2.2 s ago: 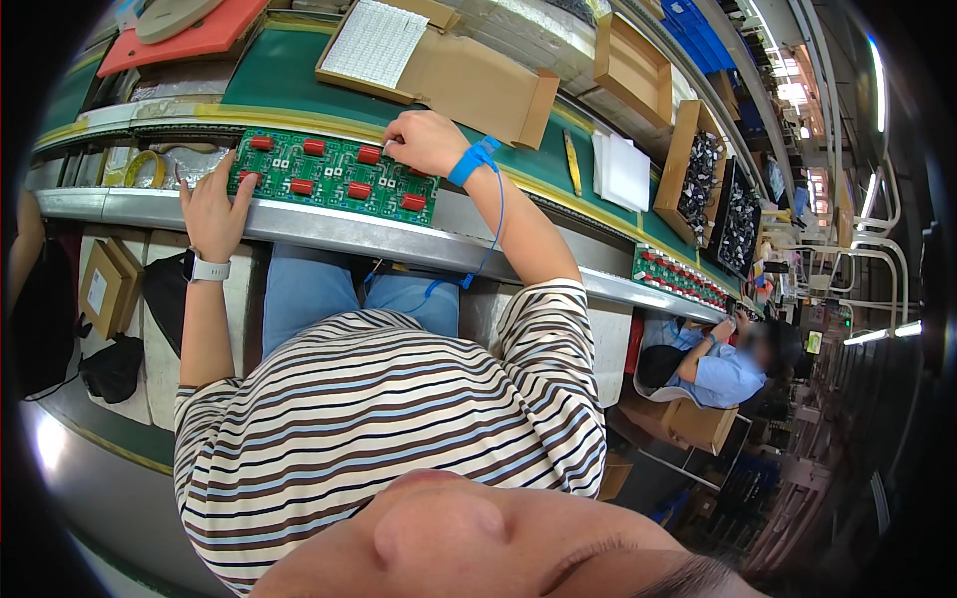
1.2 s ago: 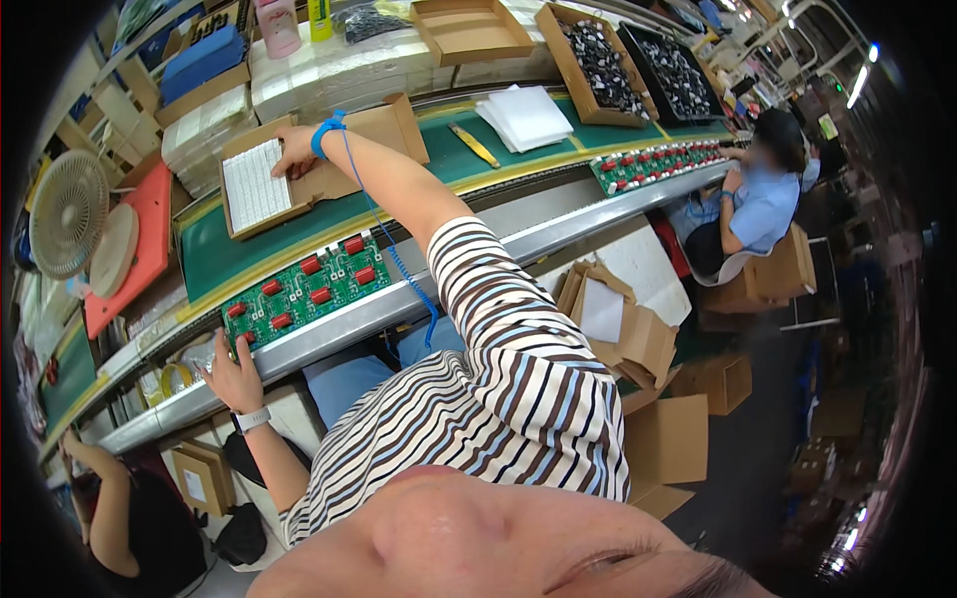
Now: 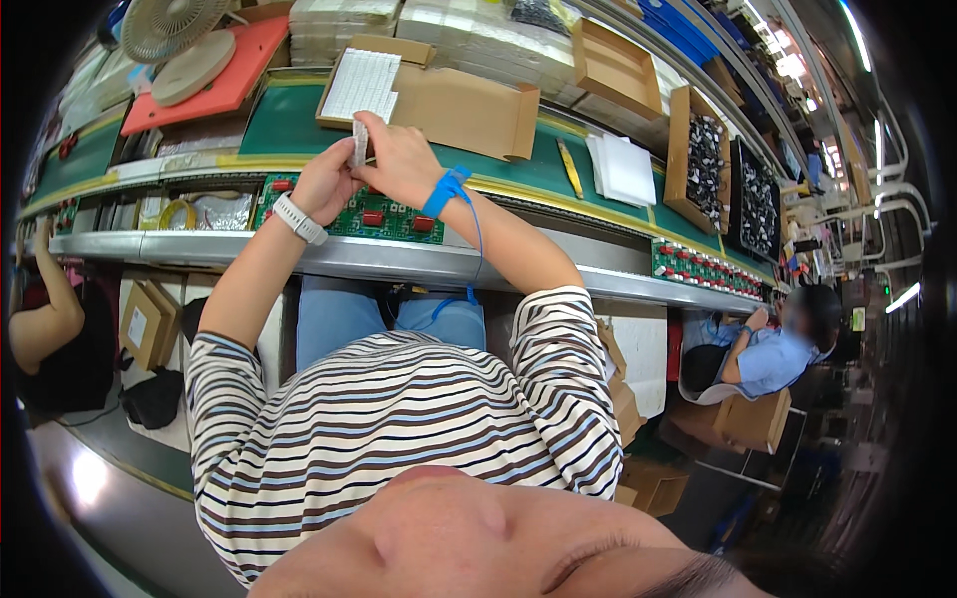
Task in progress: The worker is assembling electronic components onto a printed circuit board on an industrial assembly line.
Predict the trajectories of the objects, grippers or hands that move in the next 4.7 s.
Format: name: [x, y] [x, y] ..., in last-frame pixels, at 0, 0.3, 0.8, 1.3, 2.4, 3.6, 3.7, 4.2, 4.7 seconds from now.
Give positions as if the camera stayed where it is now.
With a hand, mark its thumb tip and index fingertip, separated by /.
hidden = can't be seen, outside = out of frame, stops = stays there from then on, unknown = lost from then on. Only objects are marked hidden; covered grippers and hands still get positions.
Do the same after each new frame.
bunch of small white connectors: [359, 144] [363, 151] [326, 159] [316, 154] [315, 169] [300, 165] [298, 163] [267, 161] [270, 163]
left hand: [350, 138]/[373, 136] [358, 143]/[368, 147] [336, 141]/[342, 143] [318, 150]/[320, 146] [316, 172]/[318, 163] [311, 139]/[321, 133] [311, 138]/[322, 133] [266, 144]/[277, 142] [274, 162]/[276, 158]
right hand: [357, 169]/[362, 118] [370, 142]/[379, 129] [359, 164]/[360, 158] [369, 175]/[369, 170] [351, 164]/[348, 164] [312, 157]/[316, 147] [306, 159]/[311, 152] [310, 172]/[319, 165] [316, 170]/[323, 165]

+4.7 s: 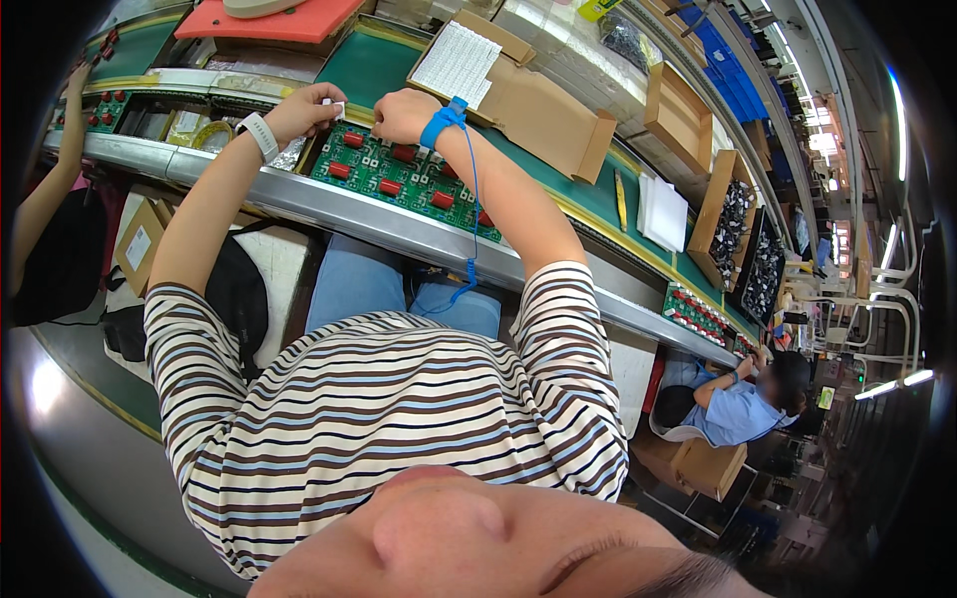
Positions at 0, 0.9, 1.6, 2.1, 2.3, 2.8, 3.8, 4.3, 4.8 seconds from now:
bunch of small white connectors: [333, 109] [333, 113] [337, 115] [340, 118] [334, 116] [337, 118] [442, 177] [463, 199] [462, 203]
left hand: [340, 110]/[341, 106] [338, 122]/[343, 112] [340, 121]/[344, 113] [339, 120]/[344, 113] [337, 117]/[339, 109] [340, 118]/[343, 109] [450, 185]/[456, 183] [472, 201]/[478, 198] [474, 196]/[481, 183]
right hand: [381, 131]/[387, 128] [383, 130]/[387, 127] [418, 130]/[415, 122] [503, 187]/[499, 184] [482, 217]/[477, 208] [385, 186]/[394, 180] [493, 227]/[494, 216] [490, 230]/[491, 218] [475, 211]/[476, 195]

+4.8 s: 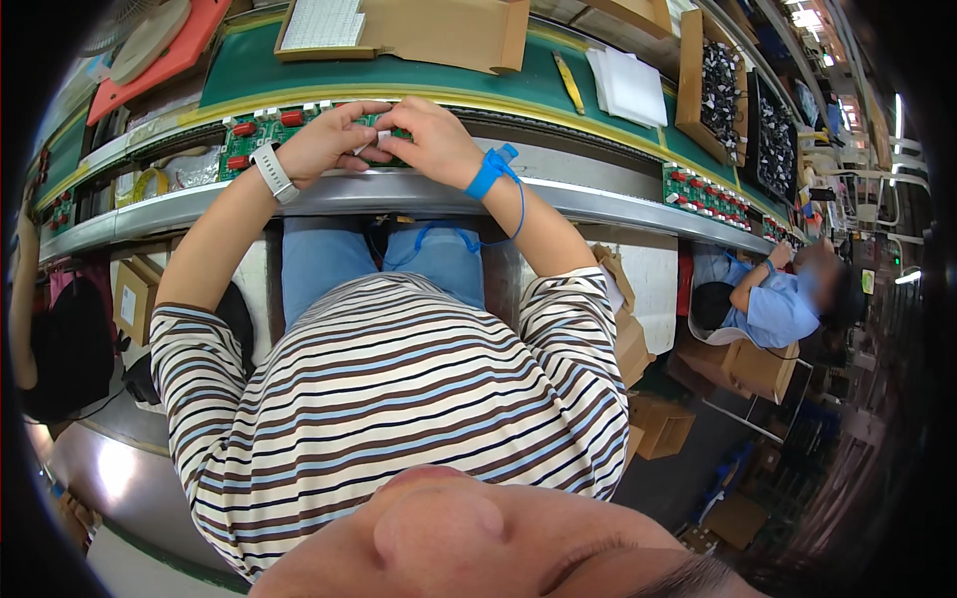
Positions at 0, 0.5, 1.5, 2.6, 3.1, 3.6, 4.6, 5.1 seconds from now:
green circuit board with red capacitors: [321, 139] [321, 139] [321, 139] [329, 139] [366, 134] [358, 136] stops
bunch of small white connectors: [368, 142] [330, 110] [353, 136] hidden hidden hidden hidden hidden
bunch of small white connectors: hidden hidden hidden [365, 27] [366, 26] [380, 21] [325, 116] [308, 126]
left hand: [376, 129]/[389, 114] [339, 112]/[351, 99] [355, 148]/[373, 124] [227, 149]/[206, 132] [280, 148]/[256, 118] [314, 100]/[304, 69] [335, 110]/[338, 115] [316, 134]/[319, 126]
right hand: [382, 145]/[380, 128] [379, 152]/[378, 145] [384, 141]/[391, 128] [346, 46]/[367, 17] [352, 45]/[363, 17] [370, 42]/[377, 15] [360, 118]/[360, 109] [358, 156]/[361, 147]

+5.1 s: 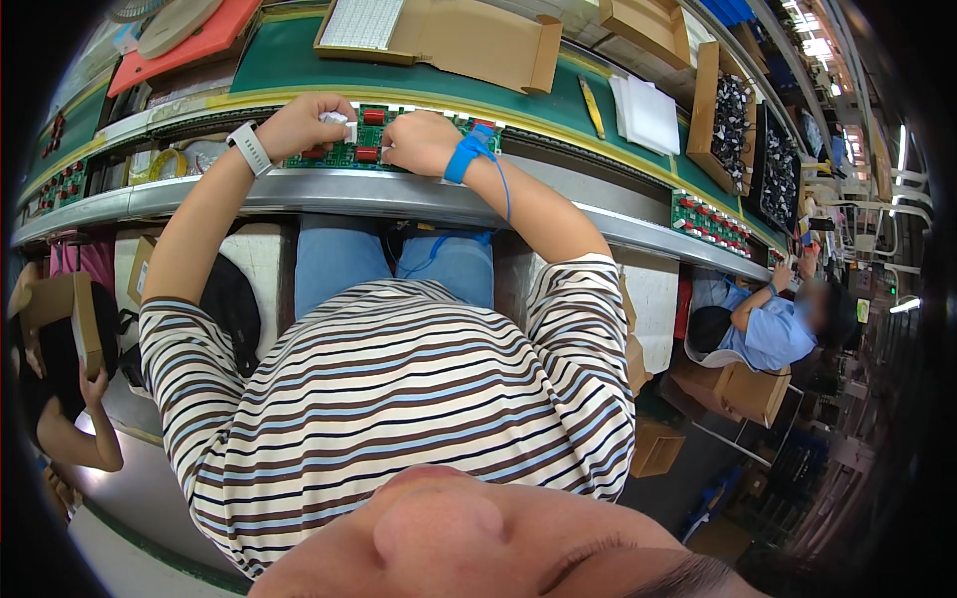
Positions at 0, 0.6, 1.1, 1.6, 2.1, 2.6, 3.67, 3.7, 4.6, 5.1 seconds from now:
bunch of small white connectors: [341, 124] [337, 140] [337, 141] [336, 143] [329, 130] [286, 123] [291, 153] [290, 153] [275, 139] [276, 140]
left hand: [348, 133]/[352, 126] [341, 152]/[342, 139] [341, 152]/[338, 143] [341, 154]/[337, 145] [340, 144]/[343, 131] [301, 128]/[304, 125] [293, 160]/[296, 149] [294, 161]/[297, 150] [291, 142]/[294, 128] [292, 144]/[294, 130]
right hand: [387, 159]/[389, 151] [388, 148]/[388, 141] [406, 145]/[406, 138] [407, 152]/[407, 142] [405, 157]/[407, 148] [402, 161]/[405, 150] [337, 147]/[337, 141] [338, 148]/[337, 142] unknown

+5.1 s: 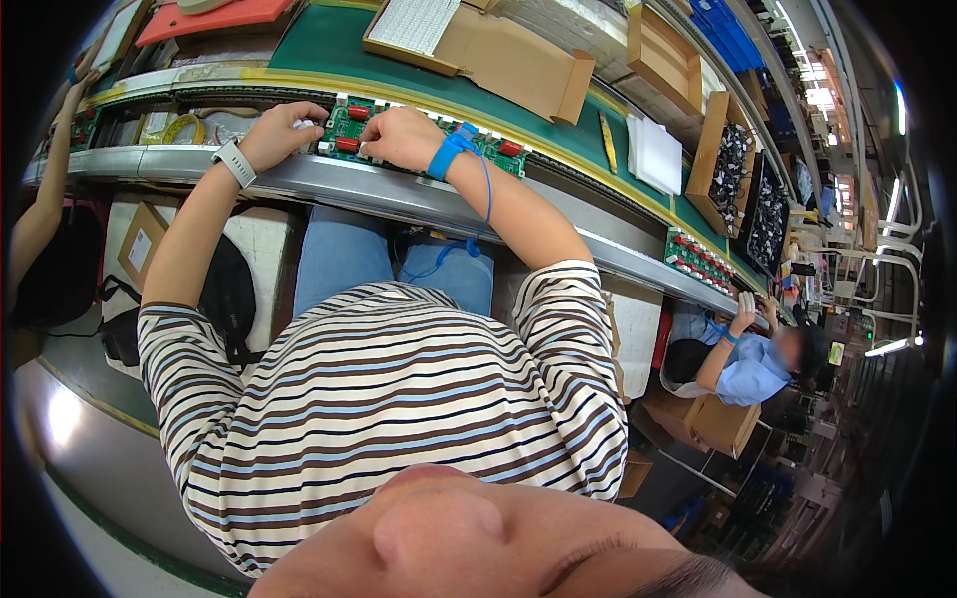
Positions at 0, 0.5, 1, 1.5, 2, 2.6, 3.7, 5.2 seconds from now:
green circuit board with red capacitors: [426, 141] [482, 161] [612, 211] [694, 257] [719, 273] stops
bunch of small white connectors: [305, 124] [357, 124] [457, 137] [437, 111] [430, 101] hidden [447, 82] [467, 95]
left hand: [321, 131]/[324, 117] [371, 136]/[377, 122] [472, 151]/[477, 146] [455, 117]/[458, 118] [448, 106]/[450, 107] [402, 33]/[429, 56] [442, 90]/[445, 65] [471, 101]/[466, 85]
right hand: [364, 153]/[367, 144] [359, 206]/[362, 190] [495, 206]/[513, 201] [643, 236]/[649, 245] [633, 166]/[632, 168] [402, 77]/[407, 72] [457, 92]/[457, 81] [476, 98]/[469, 84]

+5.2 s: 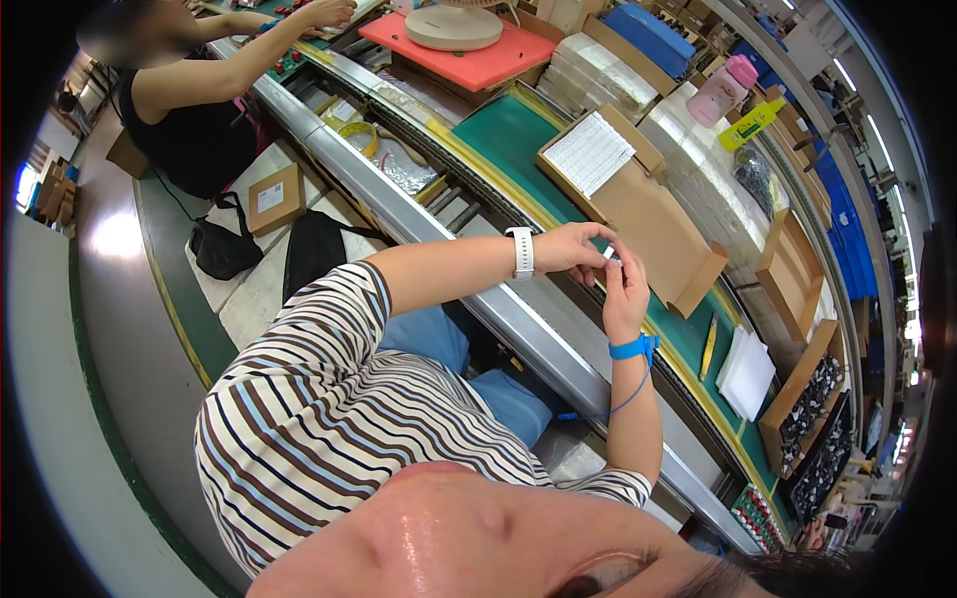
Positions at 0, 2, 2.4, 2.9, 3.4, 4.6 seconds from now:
green circuit board with red capacitors: [280, 61] [280, 61] [280, 61] [280, 61] [280, 61] [322, 93]
left hand: [609, 261]/[612, 242] [605, 255]/[612, 246] [605, 255]/[612, 247] [607, 232]/[609, 231] [420, 86]/[422, 73] [303, 90]/[300, 81]

